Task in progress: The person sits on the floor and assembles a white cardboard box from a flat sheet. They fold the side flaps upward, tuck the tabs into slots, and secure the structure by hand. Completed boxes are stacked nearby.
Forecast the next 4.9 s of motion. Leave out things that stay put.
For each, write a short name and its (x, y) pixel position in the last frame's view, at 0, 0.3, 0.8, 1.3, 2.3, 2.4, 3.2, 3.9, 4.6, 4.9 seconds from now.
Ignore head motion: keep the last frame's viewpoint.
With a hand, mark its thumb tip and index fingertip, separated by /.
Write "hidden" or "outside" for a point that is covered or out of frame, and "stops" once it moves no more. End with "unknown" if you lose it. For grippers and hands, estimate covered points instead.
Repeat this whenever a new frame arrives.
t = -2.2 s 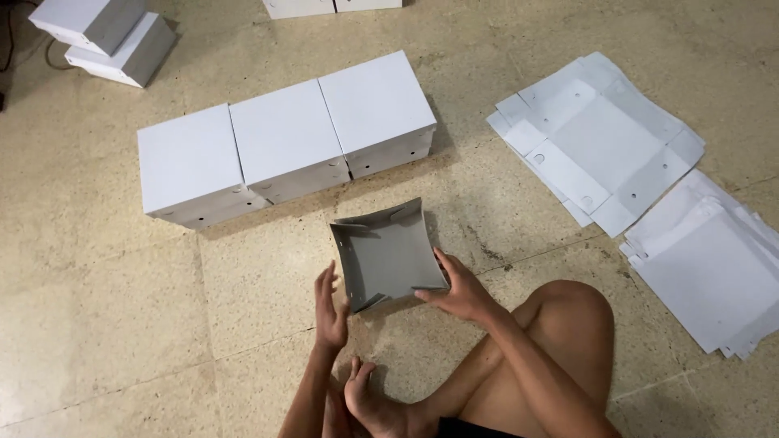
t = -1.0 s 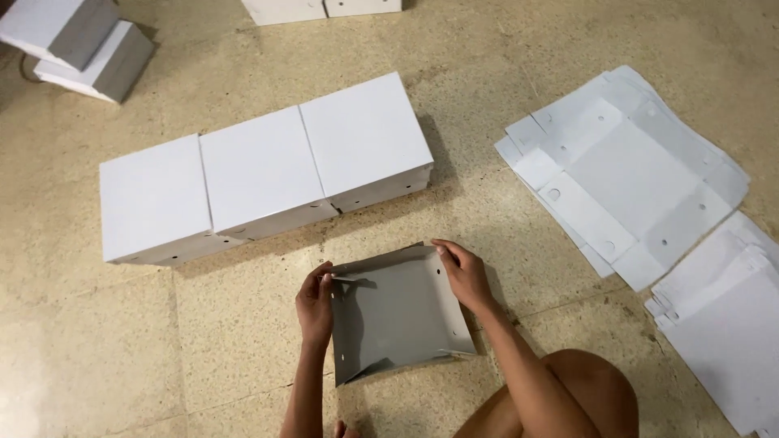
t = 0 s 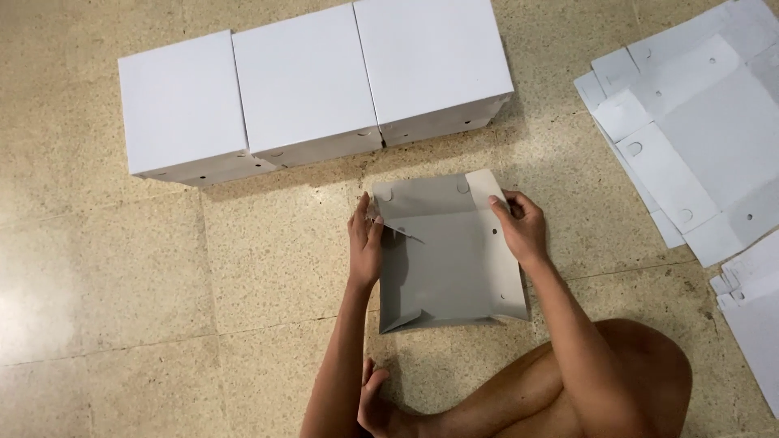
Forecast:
partly folded cardboard box with gray interior: (446, 259) (445, 259) (445, 267) (445, 269) (438, 258) (433, 258) (419, 254) (415, 256) (410, 238) (410, 236)
left hand: (378, 216)/(365, 191) (370, 216)/(361, 192) (380, 214)/(379, 215) (405, 255)/(380, 210) (422, 309)/(444, 297) (420, 314)/(441, 302) (409, 317)/(394, 301) (430, 322)/(428, 321) (430, 310)/(430, 321) (435, 309)/(431, 316)
right hand: (492, 202)/(495, 202) (503, 197)/(500, 190) (499, 192)/(476, 197) (495, 198)/(487, 197) (461, 354)/(492, 292) (458, 341)/(488, 284) (477, 298)/(491, 262) (480, 298)/(508, 258) outside unknown

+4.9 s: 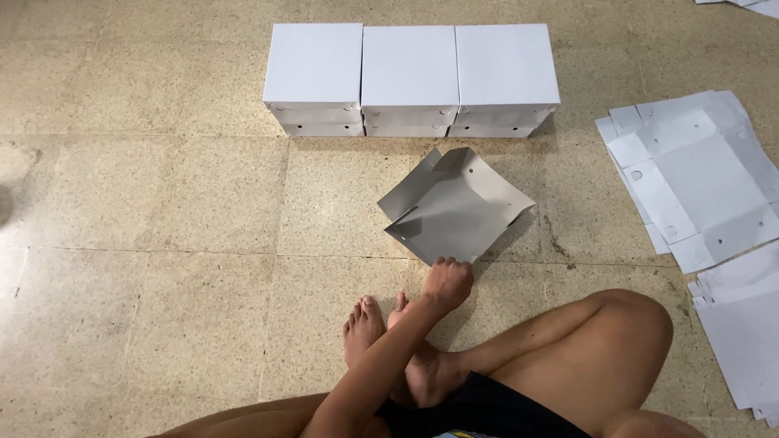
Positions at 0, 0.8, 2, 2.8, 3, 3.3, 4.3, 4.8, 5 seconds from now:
left hand: (465, 277)/(460, 282) (463, 274)/(458, 280) (486, 290)/(478, 287) (493, 268)/(494, 268) (495, 264)/(490, 258) (487, 271)/(489, 269) (478, 266)/(482, 260) stops

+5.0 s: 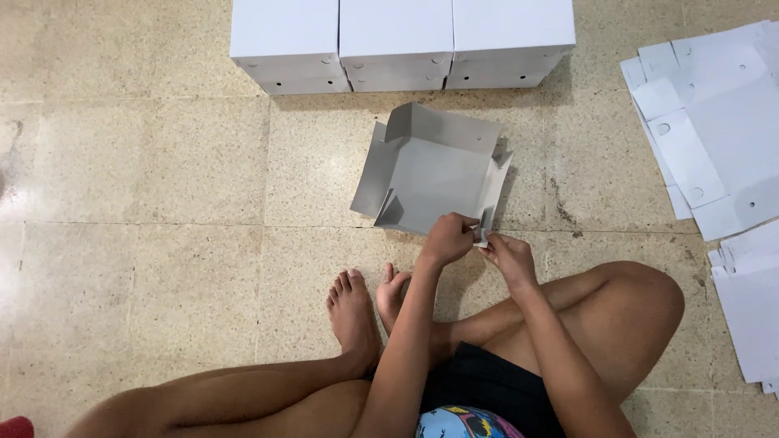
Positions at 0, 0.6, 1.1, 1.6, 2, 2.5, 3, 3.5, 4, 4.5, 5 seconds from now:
partly folded cardboard box with gray interior: (435, 176) (433, 175) (432, 174) (431, 173) (430, 175) (437, 184) (442, 194) (430, 201) stops
left hand: (471, 233)/(479, 223) (474, 232)/(481, 225) (471, 229)/(478, 224) (479, 235)/(478, 225) (481, 240)/(471, 230) (463, 251)/(457, 257) (456, 251)/(460, 256) (480, 232)/(481, 206) (482, 230)/(493, 219) stops
right hand: (486, 232)/(482, 238) (485, 235)/(482, 235) (483, 239)/(480, 234) (487, 244)/(481, 235) (483, 245)/(476, 240) (508, 240)/(512, 219) (508, 221)/(542, 179) (497, 213)/(499, 203) (499, 217)/(495, 201) (498, 218)/(503, 204) (499, 224)/(497, 224)

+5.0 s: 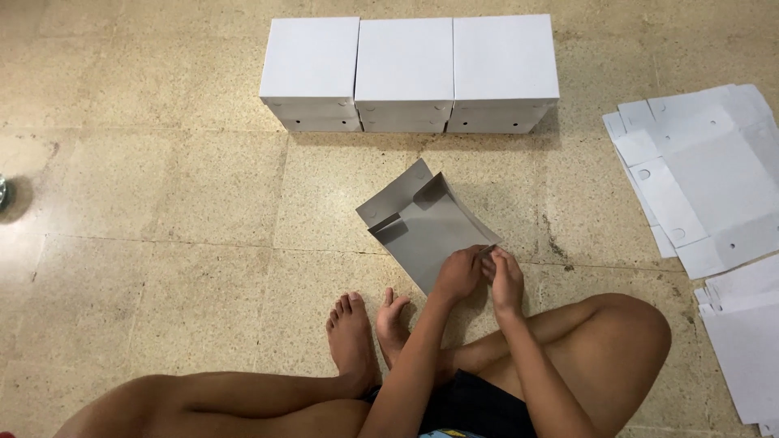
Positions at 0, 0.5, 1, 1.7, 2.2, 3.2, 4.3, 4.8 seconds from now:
right hand: (495, 252)/(493, 253) (487, 243)/(492, 249) (485, 245)/(490, 253) (483, 244)/(484, 252) (484, 245)/(487, 255) (488, 250)/(485, 264) (489, 252)/(483, 269) (490, 247)/(486, 252)

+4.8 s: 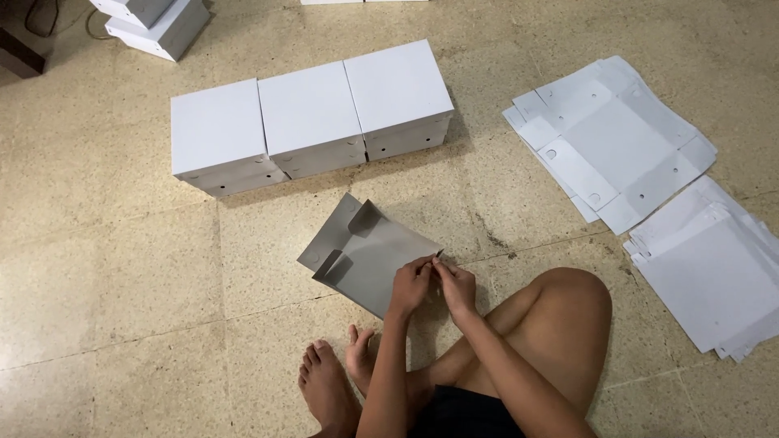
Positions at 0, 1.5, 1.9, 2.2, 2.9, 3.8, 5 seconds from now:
partly folded cardboard box with gray interior: (369, 258) (365, 259) (367, 259) (368, 259) (365, 260) (381, 262) (400, 235)
left hand: (427, 263)/(436, 256) (423, 261)/(431, 254) (424, 265)/(433, 255) (425, 263)/(435, 254) (428, 262)/(429, 253) (436, 291)/(446, 276) (379, 293)/(359, 257)
right hand: (433, 257)/(434, 262) (434, 258)/(437, 263) (440, 262)/(444, 265) (442, 263)/(446, 269) (436, 259)/(438, 263) (456, 289)/(443, 266) (437, 277)/(448, 244)

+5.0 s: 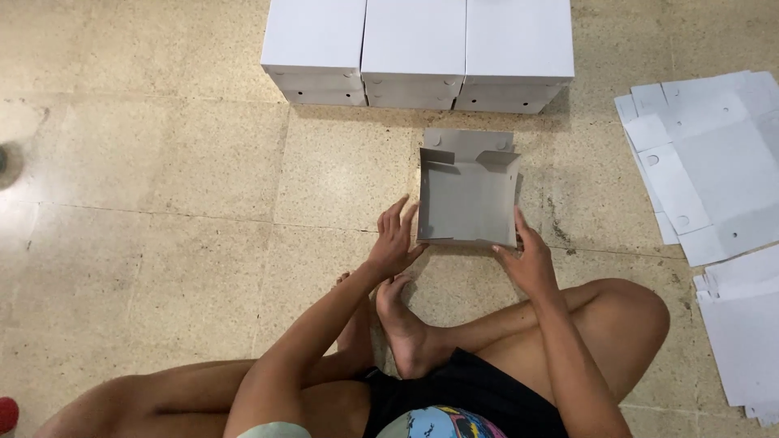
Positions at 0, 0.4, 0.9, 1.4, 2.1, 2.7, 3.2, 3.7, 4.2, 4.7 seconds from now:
partly folded cardboard box with gray interior: (469, 195) (465, 194) (467, 193) (459, 184) (467, 194) (440, 192) (444, 204) (445, 204) (438, 202) (431, 203)
left hand: (427, 245)/(420, 204) (432, 243)/(427, 212) (432, 235)/(428, 210) (437, 207)/(415, 176) (437, 250)/(442, 250) (470, 246)/(467, 232) (482, 259)/(477, 244) (488, 252)/(481, 241) (486, 246)/(476, 241) (481, 242)/(472, 239)
right hand: (495, 247)/(516, 218) (488, 243)/(502, 213) (489, 240)/(499, 213) (495, 242)/(490, 225) (512, 230)/(560, 206) (486, 231)/(482, 215) (488, 245)/(488, 243) (495, 246)/(488, 249) (496, 243)/(486, 257) (492, 241)/(483, 244)

